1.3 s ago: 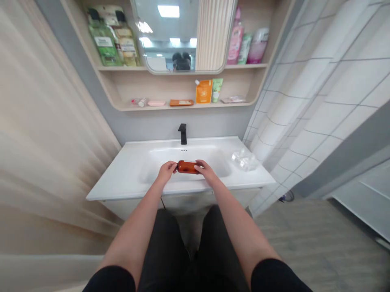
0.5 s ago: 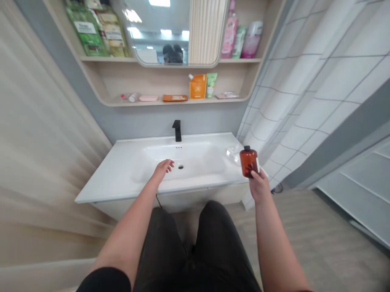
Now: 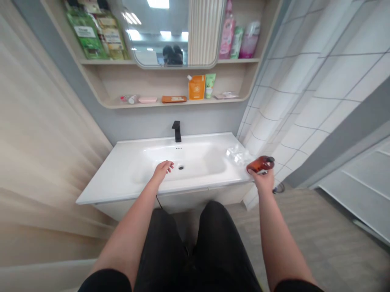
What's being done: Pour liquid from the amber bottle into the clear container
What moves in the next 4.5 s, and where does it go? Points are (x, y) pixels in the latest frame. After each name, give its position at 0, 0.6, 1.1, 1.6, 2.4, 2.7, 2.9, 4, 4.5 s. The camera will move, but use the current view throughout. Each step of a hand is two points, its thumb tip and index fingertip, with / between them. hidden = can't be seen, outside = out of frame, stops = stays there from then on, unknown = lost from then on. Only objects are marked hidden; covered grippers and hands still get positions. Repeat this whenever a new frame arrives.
amber bottle: (260, 165) (255, 160) (254, 159) (229, 157) (181, 166) (180, 167) (180, 168) (183, 163) (194, 161)
small black bottle cap: (271, 160) (261, 153) (261, 153) (234, 148) (173, 163) (171, 165) (171, 167) (161, 162) (121, 170)
left hand: (171, 162)/(173, 166) (172, 163)/(174, 166) (172, 163)/(174, 166) (172, 163)/(174, 166) (174, 164)/(174, 164) (171, 162)/(171, 168) (171, 162)/(171, 169) (166, 161)/(165, 162) (124, 169)/(122, 166)
right hand: (249, 169)/(262, 167) (245, 166)/(268, 161) (242, 164)/(264, 159) (221, 165)/(233, 155) (189, 175)/(180, 160) (188, 174)/(180, 161) (188, 175)/(179, 161) (186, 174)/(183, 157) unknown

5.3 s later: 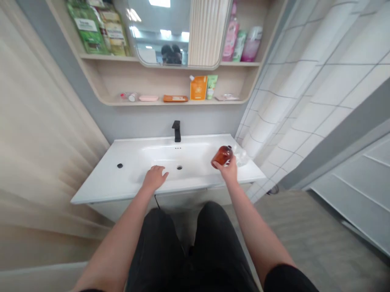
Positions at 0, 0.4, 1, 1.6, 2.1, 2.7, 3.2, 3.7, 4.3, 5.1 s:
amber bottle: (222, 157) (252, 162) stops
clear square container: (230, 153) (230, 153) (230, 153) (215, 150) (179, 166) (180, 171) stops
left hand: (167, 173)/(165, 169) (167, 173)/(164, 174) (166, 174)/(164, 174) (166, 173)/(165, 171) (184, 174)/(179, 160) (180, 170)/(181, 166) (182, 169)/(178, 166) stops
right hand: (215, 162)/(226, 154) (242, 167)/(255, 162) (233, 147)/(236, 142) (217, 146)/(215, 145) (178, 166)/(176, 154) (180, 177)/(179, 165) stops

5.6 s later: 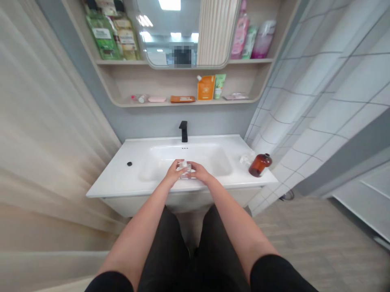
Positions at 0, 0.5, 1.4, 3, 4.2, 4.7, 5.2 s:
amber bottle: (260, 165) (260, 165) (260, 165) (260, 165) (260, 165) (260, 163) (196, 163)
clear square container: (185, 171) (187, 171) (187, 171) (180, 165) stops
white pump top with tube: (183, 165) (180, 160) (119, 176) (123, 173) stops
left hand: (187, 169)/(184, 162) (184, 161)/(185, 155) (126, 173)/(121, 175) (184, 171)/(177, 162) (185, 173)/(178, 163) (185, 173)/(177, 162) (183, 171)/(176, 162)

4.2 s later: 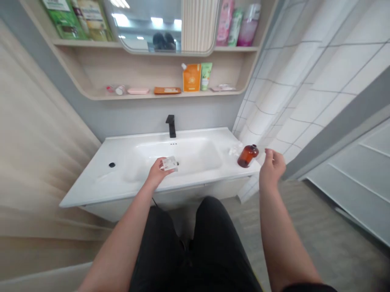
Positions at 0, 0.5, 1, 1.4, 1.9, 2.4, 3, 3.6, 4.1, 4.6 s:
amber bottle: (247, 156) (248, 154) (186, 158) (184, 161) (182, 162) stops
clear square container: (170, 164) (169, 163) (167, 163) (164, 158) stops
left hand: (175, 170)/(167, 160) (174, 169)/(165, 159) (172, 168)/(164, 159) (168, 163)/(162, 153) (169, 165)/(163, 153) stops

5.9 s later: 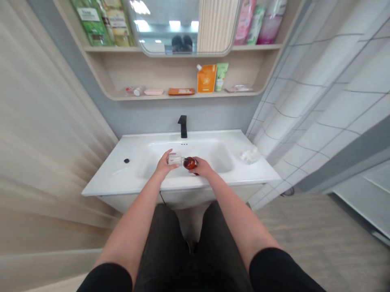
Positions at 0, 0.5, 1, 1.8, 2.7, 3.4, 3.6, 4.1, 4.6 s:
clear square container: (175, 159) (175, 159) (174, 160) (175, 160) (175, 157) (177, 153) (178, 153) (179, 151) (180, 150)
left hand: (179, 166)/(173, 150) (179, 165)/(171, 149) (179, 165)/(172, 149) (179, 165)/(172, 149) (179, 162)/(174, 145) (182, 158)/(178, 141) (183, 157)/(179, 140) stops

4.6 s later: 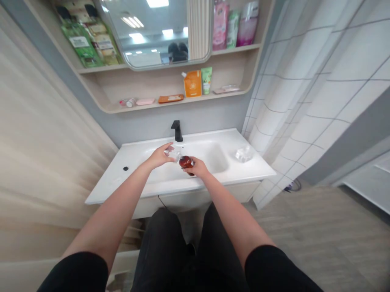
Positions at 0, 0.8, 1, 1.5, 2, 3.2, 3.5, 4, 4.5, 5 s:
clear square container: (173, 154) (176, 151) (177, 150) (180, 148) (182, 146) (187, 143) (188, 143) (188, 143) (187, 142) (172, 156)
left hand: (176, 160)/(174, 143) (178, 159)/(177, 141) (179, 158)/(178, 140) (180, 157)/(181, 139) (181, 155)/(185, 138) (185, 152)/(191, 137) (186, 152)/(192, 139) (186, 152)/(193, 140) (186, 152)/(190, 136) (176, 160)/(168, 149)

